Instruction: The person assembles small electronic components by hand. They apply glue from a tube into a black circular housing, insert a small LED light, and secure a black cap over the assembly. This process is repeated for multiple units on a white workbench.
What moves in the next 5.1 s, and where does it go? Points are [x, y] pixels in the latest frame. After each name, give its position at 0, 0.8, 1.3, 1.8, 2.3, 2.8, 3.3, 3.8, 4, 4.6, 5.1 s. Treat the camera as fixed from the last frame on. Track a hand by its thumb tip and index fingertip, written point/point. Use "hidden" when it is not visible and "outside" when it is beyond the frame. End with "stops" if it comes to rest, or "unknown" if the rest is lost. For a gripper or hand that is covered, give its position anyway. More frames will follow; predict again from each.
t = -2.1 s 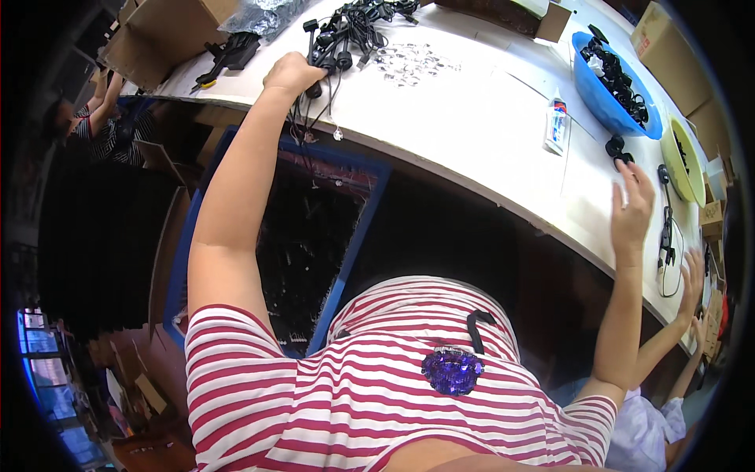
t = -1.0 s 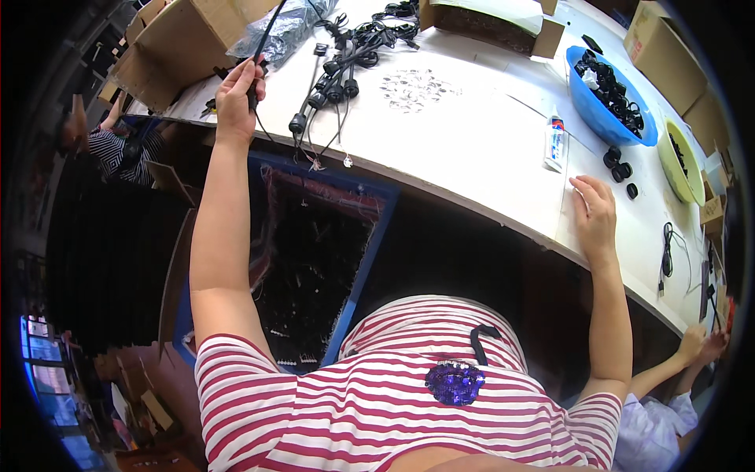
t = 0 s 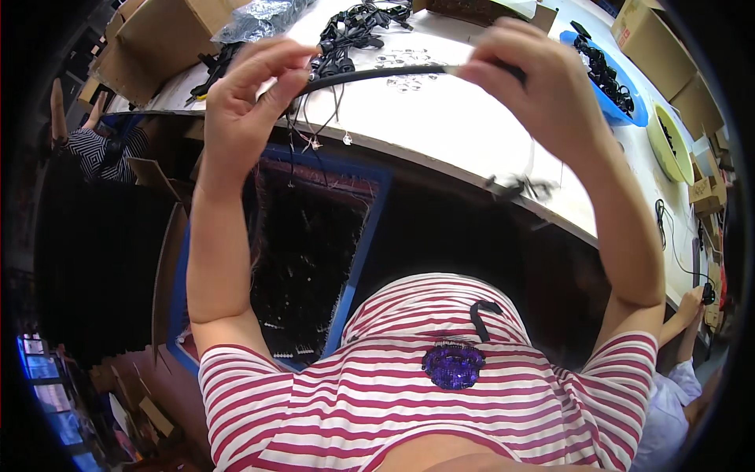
black gooseneck LED lamp with cord: [395, 72] [449, 194] [390, 205] [371, 153] [456, 193] [506, 221] [490, 205] [499, 225] stops
left hand: [294, 61]/[311, 49] [364, 150]/[390, 108] [313, 185]/[332, 142] [332, 136]/[353, 88] [468, 197]/[472, 162] [516, 240]/[523, 210] [459, 218]/[453, 184] [477, 221]/[475, 216] [475, 222]/[469, 220] [480, 212]/[487, 217] [482, 221]/[483, 223]
right hand: [470, 77]/[482, 61] [482, 261]/[477, 251] [452, 256]/[450, 248] [474, 262]/[476, 258] [506, 222]/[513, 195] [539, 200]/[536, 189] [494, 215]/[488, 212] [505, 223]/[500, 223] [502, 224]/[498, 229] [506, 223]/[495, 223] [510, 227]/[505, 225]

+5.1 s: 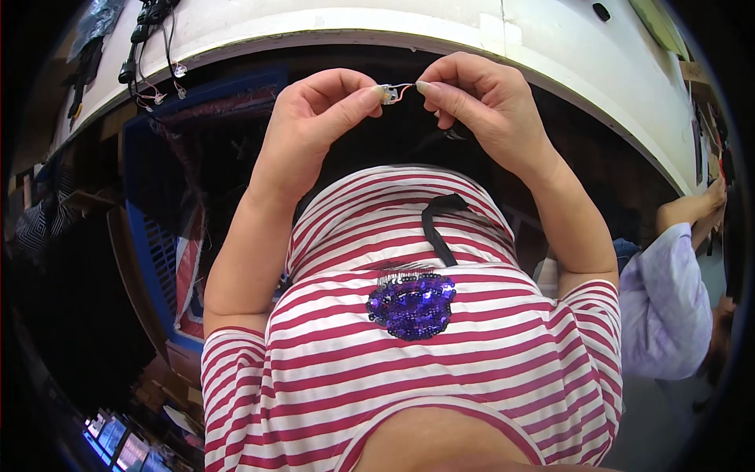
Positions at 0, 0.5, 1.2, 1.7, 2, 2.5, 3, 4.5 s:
black gooseneck LED lamp with cord: [413, 94] [408, 99] [404, 102] [392, 84] [387, 83] [400, 80] [334, 86] [340, 129]
white glue tube: outside outside outside outside outside outside outside [396, 146]
left hand: [374, 92]/[381, 94] [376, 95]/[385, 94] [387, 99]/[388, 98] [372, 72]/[379, 75] [367, 70]/[376, 75] [378, 81]/[384, 74] [367, 94]/[363, 78] [402, 134]/[392, 116]
right hand: [429, 90]/[422, 88] [409, 113]/[405, 96] [416, 108]/[407, 98] [411, 107]/[401, 87] [414, 107]/[396, 88] [417, 87]/[407, 73] [402, 130]/[389, 120] [388, 128]/[413, 130]

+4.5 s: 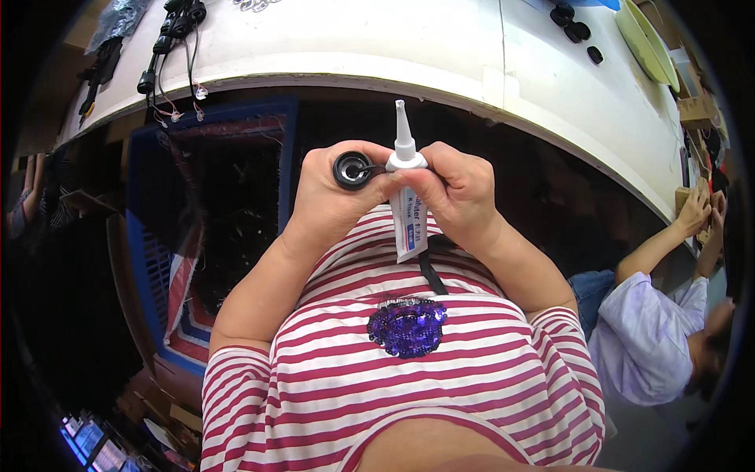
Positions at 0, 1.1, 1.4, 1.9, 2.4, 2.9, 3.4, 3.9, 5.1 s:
black gooseneck LED lamp with cord: [353, 171] [360, 161] [359, 155] [350, 176] [355, 172] [358, 169] [360, 165] [348, 133] [350, 96]
white glue tube: [407, 195] [432, 206] [464, 234] [463, 230] [439, 218] [445, 204] [459, 196] [475, 184] outside
left hand: [408, 180]/[400, 163] [410, 192]/[406, 160] [392, 184]/[378, 139] [383, 188]/[370, 184] [371, 188]/[379, 169] [377, 179]/[384, 162] [379, 175]/[385, 155] [389, 164]/[379, 137] [349, 104]/[347, 21]
right hand: [397, 174]/[417, 176] [418, 172]/[437, 175] [450, 189]/[458, 210] [439, 169]/[435, 202] [413, 158]/[414, 207] [399, 154]/[406, 198] [404, 147]/[416, 189] [448, 123]/[451, 159] [364, 202]/[353, 176]

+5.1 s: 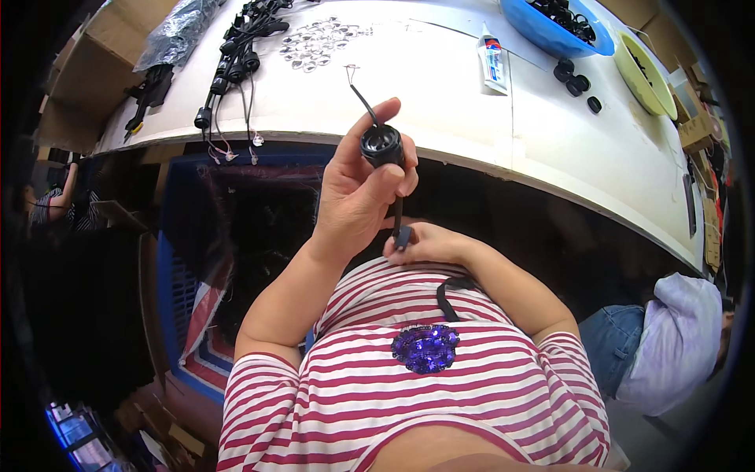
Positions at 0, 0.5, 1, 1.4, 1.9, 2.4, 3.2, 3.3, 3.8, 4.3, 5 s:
black gooseneck LED lamp with cord: [387, 159] [393, 166] [369, 156] [331, 141] [379, 145] [439, 171] [453, 182] [451, 186] [447, 195] stops
small clear lens: hidden hidden hidden hidden [391, 127] [445, 166] [458, 177] [459, 180] hidden hidden hidden
black ring cap: hidden hidden hidden hidden hidden hidden [486, 174] [477, 179] [464, 188] [469, 185] [470, 176]
left hand: [394, 173]/[390, 102] [411, 189]/[412, 119] [382, 176]/[389, 129] [335, 157]/[351, 111] [391, 165]/[398, 148] [456, 190]/[452, 173] [453, 206]/[459, 188] [452, 208]/[457, 190] [451, 213]/[455, 190] [455, 218]/[455, 193] [461, 208]/[458, 183]
right hand: [394, 250]/[384, 227] [396, 243]/[395, 247] [418, 213]/[416, 206] [340, 50]/[355, 37] [396, 132]/[387, 113] [465, 173]/[450, 148] [491, 190]/[483, 155] [480, 197]/[471, 162] [465, 212]/[465, 177] [463, 212]/[482, 179] [461, 198]/[473, 163]

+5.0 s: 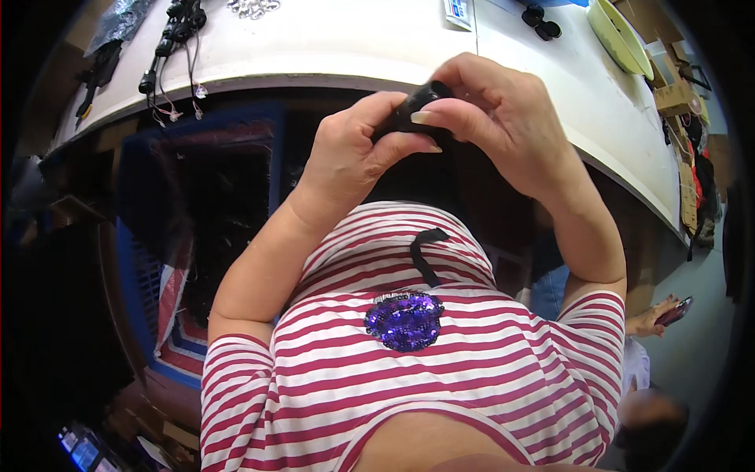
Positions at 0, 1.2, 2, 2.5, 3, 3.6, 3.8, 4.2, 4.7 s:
black gooseneck LED lamp with cord: [408, 113] hidden [578, 96] [641, 107] [644, 125] stops
black gooseneck LED lamp with cord: hidden hidden hidden hidden [174, 19] [168, 24] [154, 42] [151, 61] [108, 57]
left hand: [426, 134]/[421, 109] [414, 185]/[413, 143] [544, 176]/[537, 113] [415, 169]/[422, 144] [177, 35]/[175, 29] outside unknown

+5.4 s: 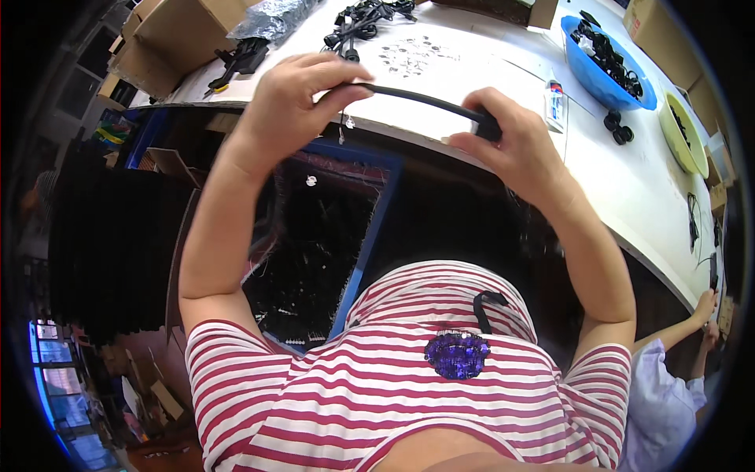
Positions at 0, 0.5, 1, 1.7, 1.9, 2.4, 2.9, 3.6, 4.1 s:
black gooseneck LED lamp with cord: [415, 97] [456, 175] [417, 165] [468, 189] [475, 208] [465, 196] [482, 208] [472, 188] [479, 203]
left hand: [354, 96]/[358, 79] [345, 119]/[394, 107] [357, 122]/[372, 98] [481, 200]/[481, 174] [489, 226]/[490, 192] [451, 190]/[447, 188] [462, 199]/[459, 195] [451, 184]/[458, 185] [462, 202]/[459, 204]
right hand: [457, 143]/[473, 112] [474, 232]/[483, 227] [473, 221]/[479, 210] [476, 184]/[481, 158] [468, 183]/[466, 178] [472, 199]/[471, 205] [480, 200]/[476, 210] [482, 193]/[476, 187] [482, 209]/[479, 203]

